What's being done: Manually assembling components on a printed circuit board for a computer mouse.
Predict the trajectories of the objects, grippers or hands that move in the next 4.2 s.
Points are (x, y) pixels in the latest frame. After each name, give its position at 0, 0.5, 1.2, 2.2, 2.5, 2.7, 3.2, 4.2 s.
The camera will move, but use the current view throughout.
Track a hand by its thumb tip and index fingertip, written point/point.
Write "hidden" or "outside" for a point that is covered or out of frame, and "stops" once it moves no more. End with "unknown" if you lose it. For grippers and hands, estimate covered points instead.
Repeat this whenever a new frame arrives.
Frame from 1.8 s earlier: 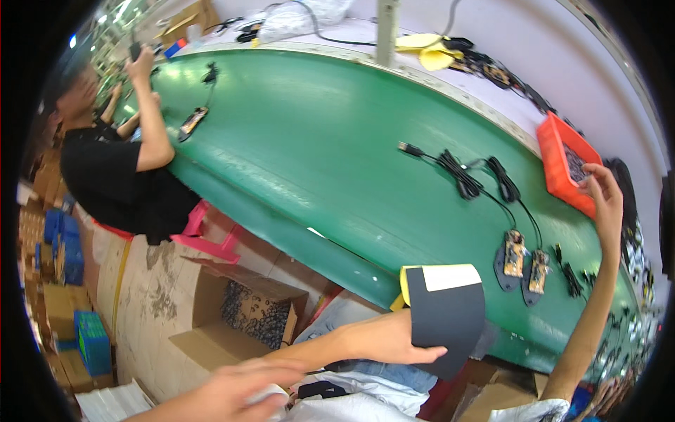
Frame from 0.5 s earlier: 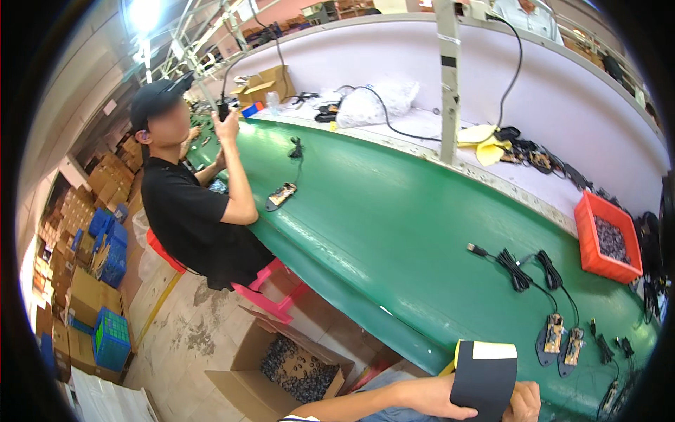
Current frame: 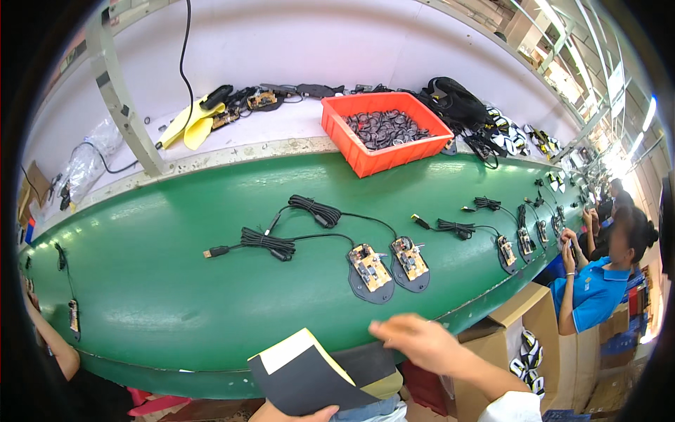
curled yellow backing sheet with black stickers: (304, 375) (300, 383) (298, 372) (314, 372) (318, 365) (311, 361) (309, 367) (323, 368)
left hand: (334, 407)/(335, 388) outside/(327, 413) (323, 402)/(324, 385) (338, 403)/(326, 366) (332, 388)/(326, 372) (332, 387)/(323, 377) (326, 389)/(324, 379) (315, 393)/(320, 373)
right hand: (392, 347)/(377, 326) (364, 269)/(362, 243) (364, 381)/(359, 343) (353, 373)/(349, 353) (330, 381)/(322, 369) (316, 380)/(307, 370) (316, 393)/(313, 379) (396, 355)/(404, 349)

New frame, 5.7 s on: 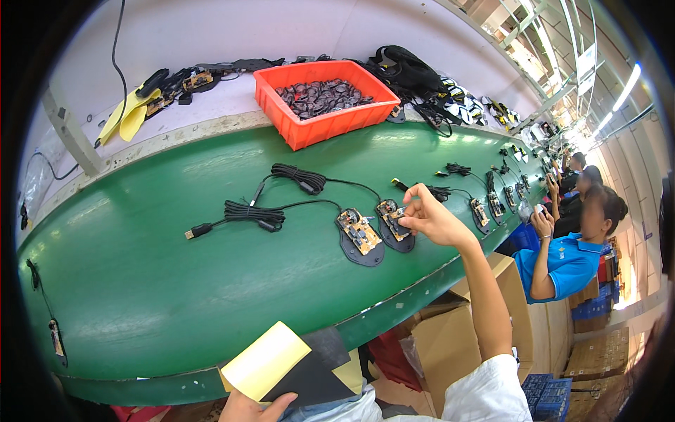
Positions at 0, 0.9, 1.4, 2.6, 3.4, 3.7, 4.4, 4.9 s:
curled yellow backing sheet with black stickers: (278, 369) (282, 367) (280, 370) (264, 370) (260, 361) (261, 360) (262, 360) (250, 352)
left hand: (285, 400)/(277, 372) (303, 391)/(290, 367) (298, 390)/(284, 365) (276, 374)/(274, 358) (256, 369)/(261, 356) (253, 367)/(256, 356) (252, 369)/(255, 356) (253, 355)/(258, 343)
right hand: (401, 222)/(407, 205) (414, 247)/(422, 226) (411, 246)/(417, 231) (314, 359)/(311, 355) (398, 247)/(408, 228) (391, 213)/(399, 188) (393, 222)/(404, 204) (398, 253)/(402, 229)

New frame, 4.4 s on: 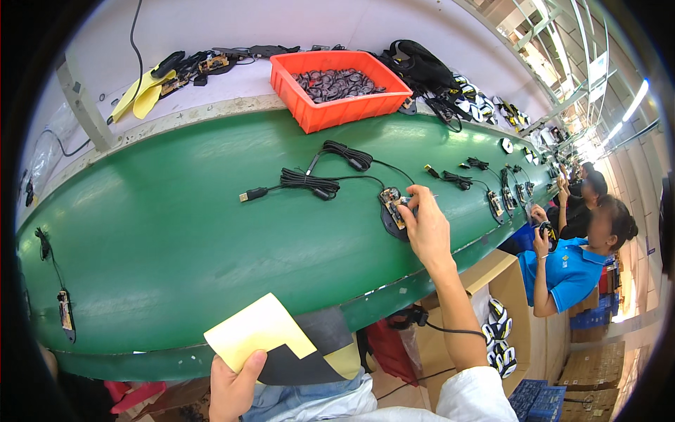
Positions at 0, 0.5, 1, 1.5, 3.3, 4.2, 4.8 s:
curled yellow backing sheet with black stickers: (264, 340) (255, 328) (217, 264) (229, 272) (222, 363) (234, 386) (234, 386)
folded black sheet with tan backing: (327, 333) (327, 333) (298, 301) (306, 293) (255, 297) (365, 321) (365, 321)
left hand: (252, 351)/(256, 338) (254, 336)/(260, 323) (206, 252)/(216, 246) (216, 270)/(174, 246) (260, 340)/(250, 323) (324, 408)/(328, 394) (386, 391)/(394, 367)
right hand: (401, 210)/(412, 193) (405, 241)/(409, 217) (296, 307)/(288, 269) (300, 301)/(300, 268) (318, 272)/(294, 233) (313, 303)/(315, 250) (348, 317)/(346, 305)

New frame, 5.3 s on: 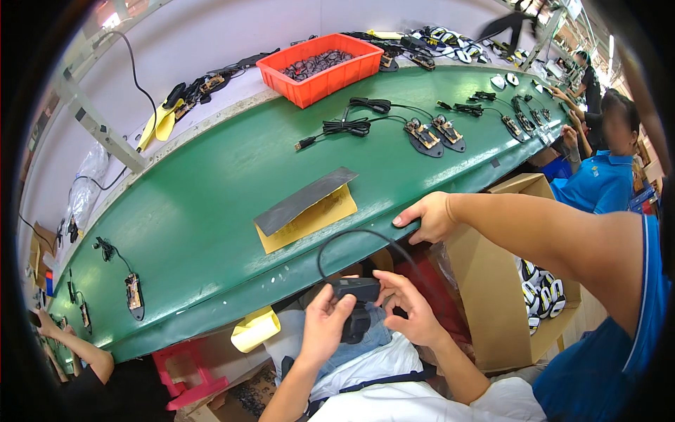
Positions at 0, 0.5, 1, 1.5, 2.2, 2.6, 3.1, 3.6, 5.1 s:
curled yellow backing sheet with black stickers: (255, 329) (255, 329) (255, 329) (255, 329) (255, 329) (255, 329) (272, 320) (289, 306) (285, 314)
left hand: (352, 294)/(352, 278) (359, 310)/(351, 277) (354, 312)/(352, 285) (362, 297)/(357, 283) (373, 312)/(376, 290) (367, 324)/(373, 303) (270, 337)/(269, 323) (323, 332)/(300, 313) (425, 351)/(422, 317)
right hand: (379, 307)/(377, 280) (369, 307)/(366, 270) (376, 306)/(389, 268) (369, 313)/(369, 307) (374, 288)/(366, 270) (360, 291)/(368, 259) (388, 280)/(358, 259) (409, 274)/(357, 270) (458, 206)/(454, 197)

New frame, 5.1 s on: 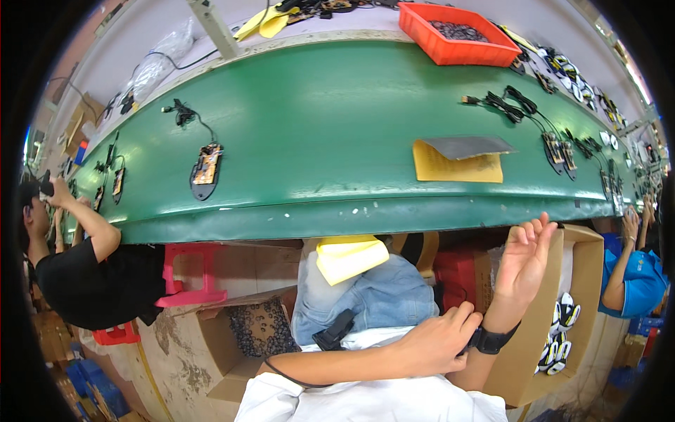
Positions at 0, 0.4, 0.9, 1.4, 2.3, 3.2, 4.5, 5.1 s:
left hand: (459, 352)/(474, 318) (460, 347)/(454, 325) (271, 283)/(281, 291) (285, 332)/(301, 339) (304, 335)/(301, 328) (234, 305)/(238, 277) (186, 312)/(182, 241) (174, 223)/(175, 208)
right hand: (555, 230)/(553, 220) (392, 315)/(393, 302) (333, 344)/(323, 329) (300, 332)/(290, 315) (273, 329)/(260, 315) (259, 329)/(250, 291) (274, 347)/(263, 298) (269, 318)/(275, 273)

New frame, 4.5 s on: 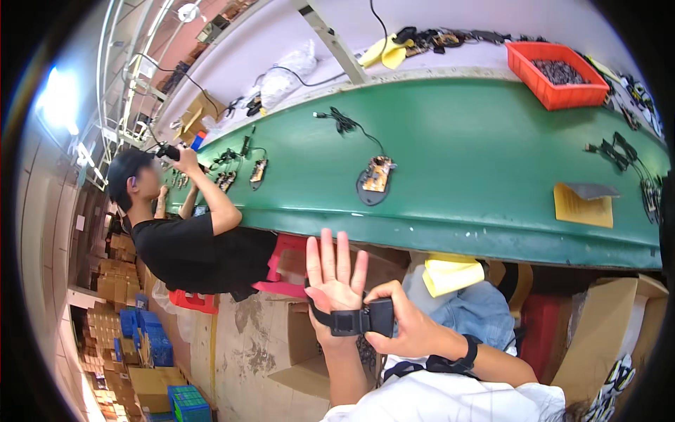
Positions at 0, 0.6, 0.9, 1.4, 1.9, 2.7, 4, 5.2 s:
curled yellow backing sheet with black stickers: (452, 274) (452, 274) (452, 274) (452, 274) (452, 274) (456, 282) (488, 262) (484, 246)
folded black sheet with tan backing: (584, 203) (584, 203) (584, 203) (584, 203) (584, 203) (499, 239) (484, 246) (497, 227)
left hand: (306, 290)/(310, 236) (307, 219)/(303, 208) (284, 212)/(290, 192) (310, 209)/(334, 204) (405, 279)/(386, 268) (435, 309)/(434, 304) (453, 269)/(454, 268) (450, 243)/(441, 219)
right hand: (367, 339)/(371, 296) (370, 315)/(386, 277) (363, 341)/(373, 306) (369, 351)/(379, 319) (558, 254)/(561, 249) (510, 256)/(501, 227) (491, 261)/(485, 229) (510, 297)/(518, 269)

